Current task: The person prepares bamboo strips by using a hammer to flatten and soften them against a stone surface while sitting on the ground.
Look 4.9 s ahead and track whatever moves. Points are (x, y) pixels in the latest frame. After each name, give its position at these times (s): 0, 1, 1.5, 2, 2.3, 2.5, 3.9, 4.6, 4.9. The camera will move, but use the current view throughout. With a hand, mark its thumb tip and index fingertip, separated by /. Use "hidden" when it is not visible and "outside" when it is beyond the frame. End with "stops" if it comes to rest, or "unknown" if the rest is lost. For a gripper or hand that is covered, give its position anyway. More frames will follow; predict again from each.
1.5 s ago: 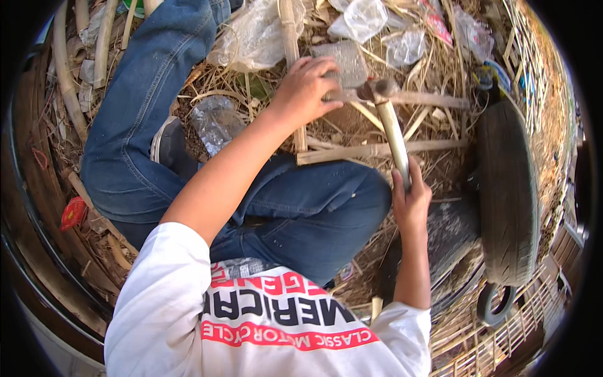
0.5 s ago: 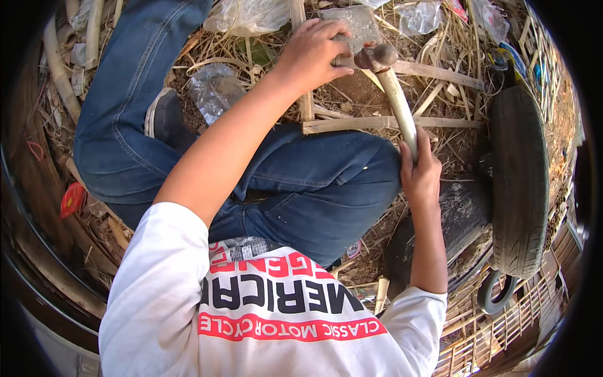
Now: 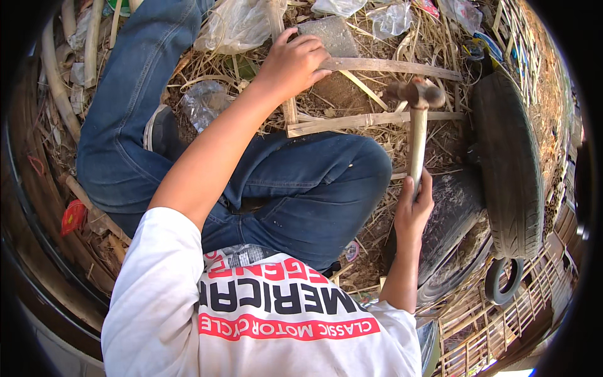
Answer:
hammer with pale handle: (417, 137) (374, 81) (374, 78) (384, 76) (387, 74) (394, 73) (390, 201) (384, 207) (392, 199)
bamboo strip frame: (356, 90) (360, 73) (355, 75) (357, 75) (356, 73) (354, 72) (378, 30) (354, 46) (346, 49)
left hand: (326, 72)/(325, 57) (326, 52)/(317, 39) (328, 51)/(320, 37) (329, 54)/(322, 37) (329, 55)/(324, 38) (327, 53)/(322, 33) outside (298, 15)/outside (283, 17)/(290, 0)
right hand: (408, 177)/(415, 167) (382, 121)/(394, 109) (379, 117)/(394, 101) (382, 117)/(393, 101) (382, 115)/(393, 100) (382, 110)/(396, 96) (380, 212)/(377, 214) (371, 216)/(397, 214) (372, 165)/(397, 157)

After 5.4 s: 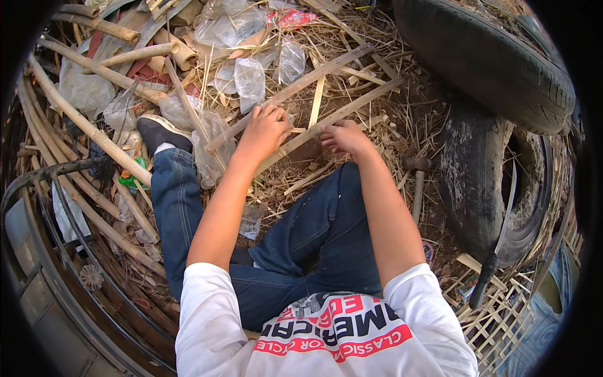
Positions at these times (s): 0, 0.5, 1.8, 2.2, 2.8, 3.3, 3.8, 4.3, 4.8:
flat gray stone block: (285, 126) (284, 125) (281, 125) (265, 131) stops
left hand: (286, 135)/(288, 126) (291, 132)/(292, 127) (290, 137)/(295, 128) (234, 143)/(228, 129) (203, 207)/(182, 199) (213, 198)/(194, 190) (217, 194)/(202, 188) (228, 185)/(226, 177) (244, 177)/(245, 165)
right hand: (321, 126)/(323, 130) (322, 123)/(322, 127) (317, 128)/(318, 126) (322, 133)/(322, 134) (351, 176)/(353, 166) (356, 171)/(357, 165) (355, 169)/(357, 163) (351, 171)/(354, 165) (349, 171)/(352, 165)

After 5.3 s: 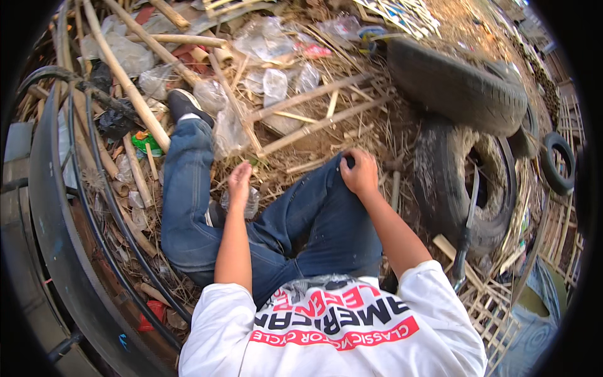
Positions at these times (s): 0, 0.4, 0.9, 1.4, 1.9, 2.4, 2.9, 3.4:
black smartphone: (388, 283) (388, 283) (388, 283) (397, 275) (391, 274) (400, 275) (399, 274) (393, 275)
left hand: (248, 167)/(246, 161) (232, 166)/(230, 160) (227, 168)/(225, 161) (230, 169)/(227, 162) (231, 170)/(228, 163) stops
right hand: (344, 157)/(345, 153) (401, 267)/(407, 260) (385, 289)/(396, 283) (376, 286)/(403, 280) (374, 287)/(403, 276) (383, 291)/(411, 277) (382, 290)/(411, 275) (376, 286)/(405, 278)

